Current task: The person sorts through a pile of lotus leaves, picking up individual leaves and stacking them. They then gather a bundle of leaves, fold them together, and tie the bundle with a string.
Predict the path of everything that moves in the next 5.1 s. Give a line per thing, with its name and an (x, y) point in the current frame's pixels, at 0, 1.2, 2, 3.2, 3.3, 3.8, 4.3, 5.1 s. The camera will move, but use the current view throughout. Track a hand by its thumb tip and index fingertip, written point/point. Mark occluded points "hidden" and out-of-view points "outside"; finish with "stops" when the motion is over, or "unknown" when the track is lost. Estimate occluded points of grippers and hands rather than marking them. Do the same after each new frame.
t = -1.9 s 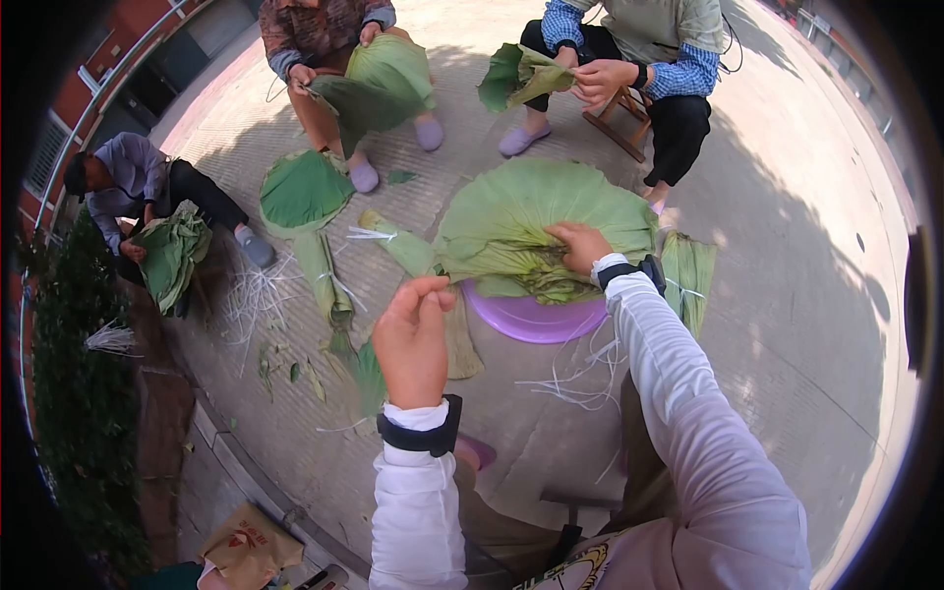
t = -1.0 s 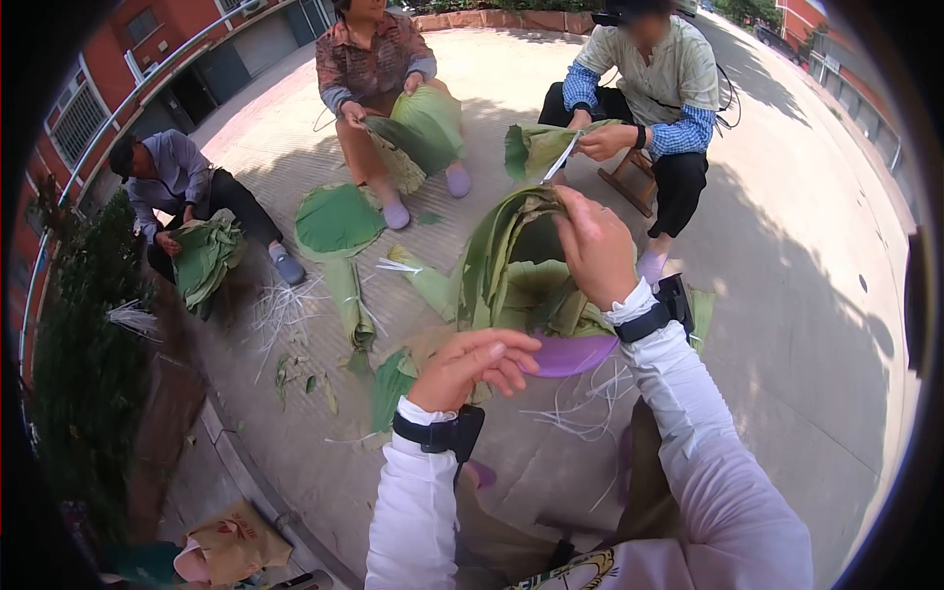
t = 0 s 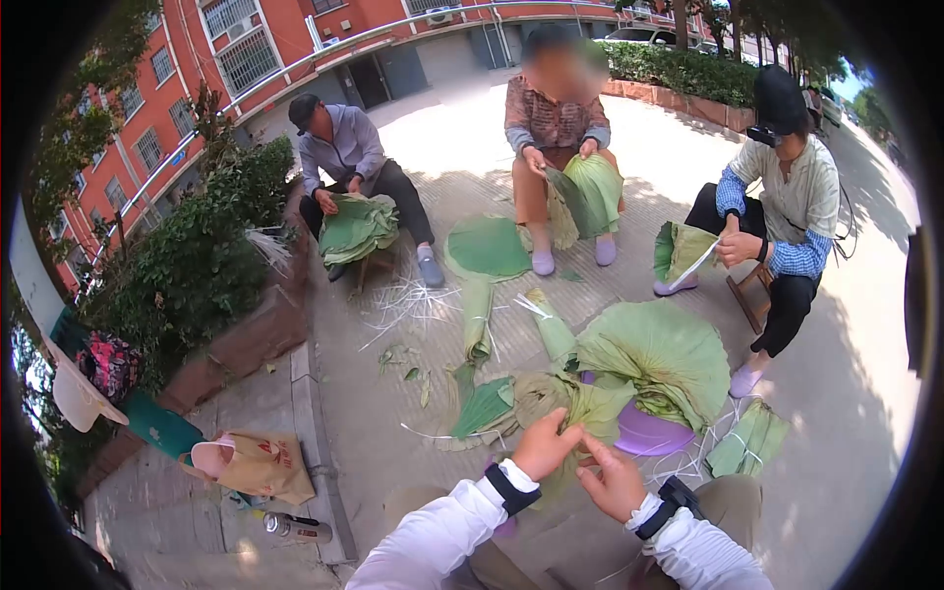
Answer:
bundle of lotus leaves: (572, 420) (582, 517) (609, 509) (618, 526) (608, 526) (583, 467) (572, 463) (532, 404)
left hand: (581, 427)/(566, 415) (594, 498)/(594, 482) (600, 496)/(602, 465) (584, 480)/(588, 454) (591, 467)/(588, 440) (587, 445)/(580, 456) (574, 463)/(576, 471) (527, 425)/(532, 413)
right hand: (580, 474)/(587, 431) (600, 508)/(605, 485) (627, 500)/(629, 491) (596, 514)/(592, 479) (593, 506)/(592, 468) (589, 513)/(575, 467) (586, 518)/(567, 478) (611, 473)/(602, 447)

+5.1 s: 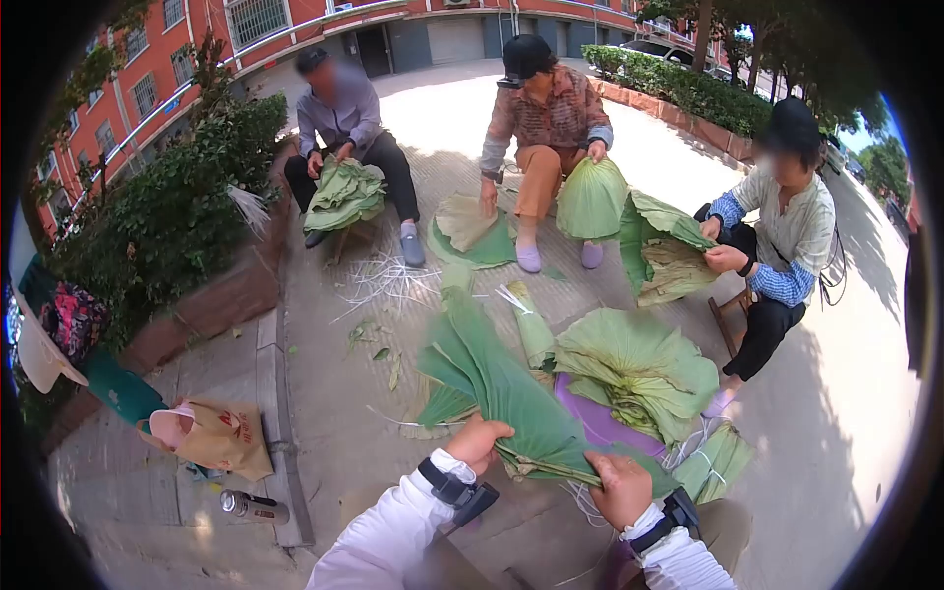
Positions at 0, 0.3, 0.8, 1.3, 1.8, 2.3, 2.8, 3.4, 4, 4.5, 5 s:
bundle of lotus leaves: (519, 406) (487, 393) (516, 402) (513, 398) (465, 377) (472, 382) (563, 371) (601, 509) (585, 567) (588, 571) (614, 584)
left hand: (512, 427)/(518, 414) (484, 409)/(488, 397) (510, 416)/(510, 403) (521, 421)/(519, 404) (513, 422)/(509, 417) (507, 414)/(505, 398) (480, 382)/(482, 375) (501, 533)/(493, 507) outside/(479, 572) outside/(478, 574) outside/(554, 562)
right hand: (594, 483)/(588, 457) (593, 477)/(592, 459) (565, 468)/(545, 467) (596, 415)/(581, 410) (548, 425)/(545, 424) (575, 412)/(562, 405) (595, 385)/(603, 371) (670, 560)/(683, 537) (676, 589)/(683, 572) outside/(681, 575) (678, 576)/(701, 550)

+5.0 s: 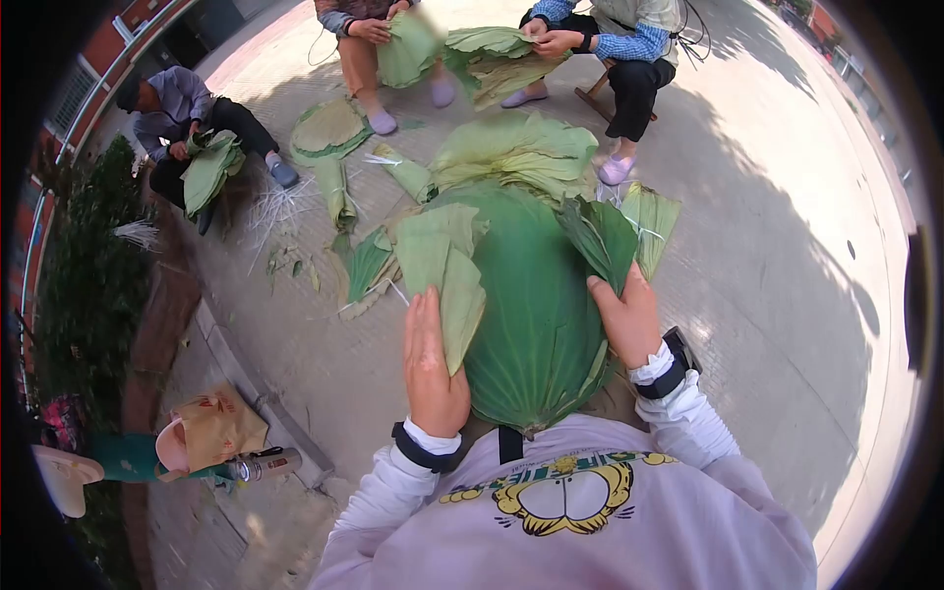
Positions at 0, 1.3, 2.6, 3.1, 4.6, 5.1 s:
bundle of lotus leaves: (524, 302) (502, 277) (501, 279) (503, 276) (524, 264) (520, 283)
left hand: (445, 352)/(435, 291) (462, 323)/(445, 280) (457, 315)/(446, 286) (453, 315)/(443, 285) (536, 335)/(534, 290) (441, 306)/(439, 307)
right hand: (597, 277)/(610, 247) (548, 304)/(534, 258) (545, 310)/(525, 271) (529, 327)/(509, 288) (550, 297)/(531, 270) (540, 306)/(530, 270)

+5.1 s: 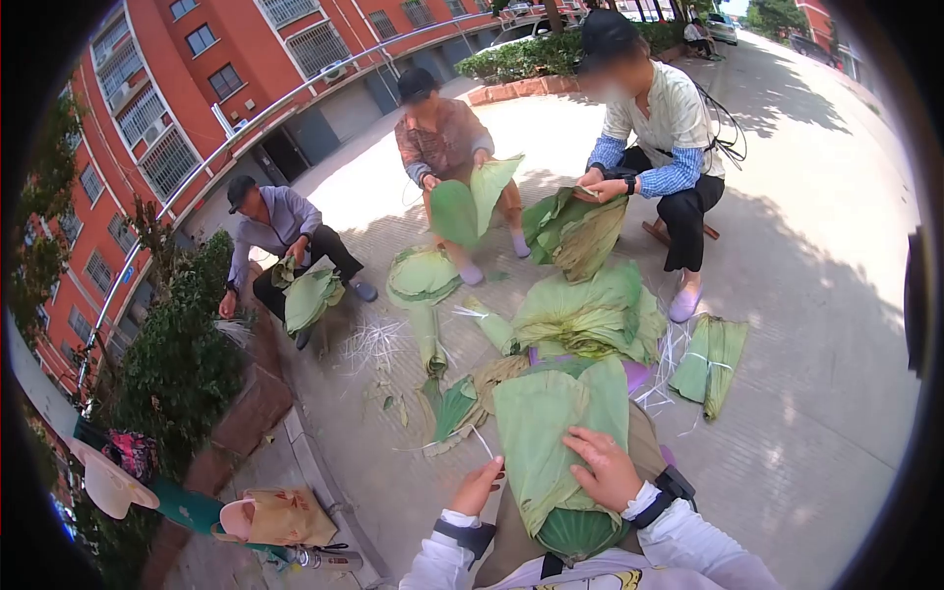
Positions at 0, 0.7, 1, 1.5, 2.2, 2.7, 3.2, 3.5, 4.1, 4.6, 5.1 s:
bundle of lotus leaves: (561, 450) (567, 440) (539, 458) (519, 468) (466, 430) (453, 427) (420, 432) (493, 432) (515, 421) (495, 317) (499, 344)
left hand: (501, 462)/(501, 461) (555, 459)/(552, 439) (514, 476)/(514, 457) (495, 483)/(493, 463) (503, 483)/(501, 461) (477, 443)/(480, 428) (403, 431)/(417, 416) (497, 456)/(506, 433) (402, 420)/(422, 400) (498, 342)/(494, 334) (505, 362)/(499, 359)
right hand: (577, 469)/(570, 439) (581, 468)/(574, 441) (609, 464)/(615, 429) (575, 502)/(568, 482) (530, 528)/(515, 475) (530, 518)/(502, 483) (564, 543)/(541, 502) (540, 512)/(531, 478) (558, 512)/(557, 489) (560, 443)/(557, 446) (625, 461)/(628, 457)

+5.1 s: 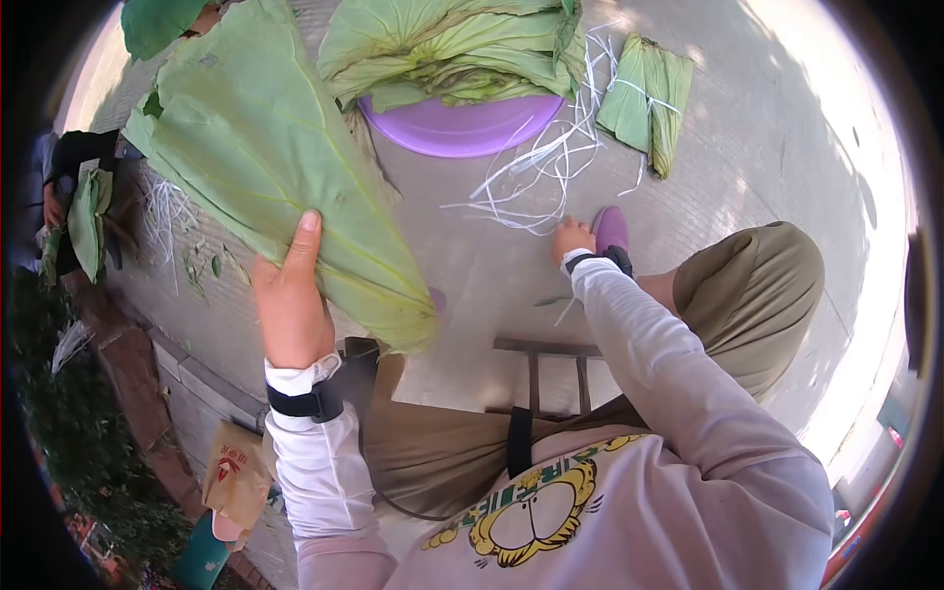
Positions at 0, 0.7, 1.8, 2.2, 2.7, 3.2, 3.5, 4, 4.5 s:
bundle of lotus leaves: (280, 170) (498, 229) (443, 249) (477, 293) (587, 289) (593, 327) (605, 365) (575, 430) (556, 455)
white string: hidden hidden (557, 331) (518, 425) (468, 333) (522, 324) (568, 363) (575, 428) (571, 459)
left hand: (310, 214)/(298, 197) (469, 287)/(470, 241) (435, 305)/(444, 249) (462, 351)/(457, 296) (546, 350)/(535, 321) (568, 350)/(557, 319) (604, 365)/(592, 341) (536, 487)/(547, 457) (537, 512)/(549, 491)
right hand: (558, 239)/(559, 231) (492, 219)/(482, 206) (674, 399)/(654, 351) (540, 447)/(510, 442) (512, 401)/(504, 377) (555, 405)/(547, 376) (610, 424)/(599, 398) (606, 397)/(583, 374) (578, 423)/(570, 416)

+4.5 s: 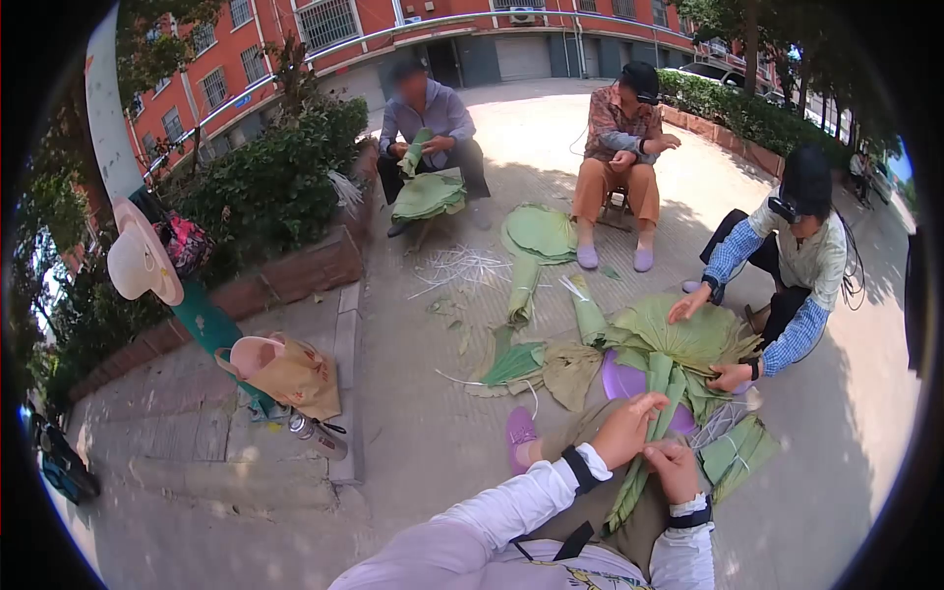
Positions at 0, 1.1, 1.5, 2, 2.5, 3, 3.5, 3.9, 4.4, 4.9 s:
white string: (649, 447) (649, 439) (650, 445) (650, 446) (649, 445) (645, 444) (654, 446) (666, 439) (651, 445) (651, 445)
left hand: (653, 415)/(664, 403) (642, 435)/(648, 434) (637, 435)/(642, 430) (624, 421)/(626, 417) (622, 420)/(622, 417) (613, 407)/(615, 402) (638, 410)/(646, 408) (665, 413)/(667, 425) (656, 407)/(658, 415) (645, 399)/(652, 404)
right hand: (650, 454)/(645, 456) (655, 446)/(662, 444) (662, 453)/(670, 459) (670, 465)/(669, 477) (672, 463)/(672, 477) (673, 459)/(671, 474) (675, 447)/(672, 453) (688, 442)/(685, 445) stops

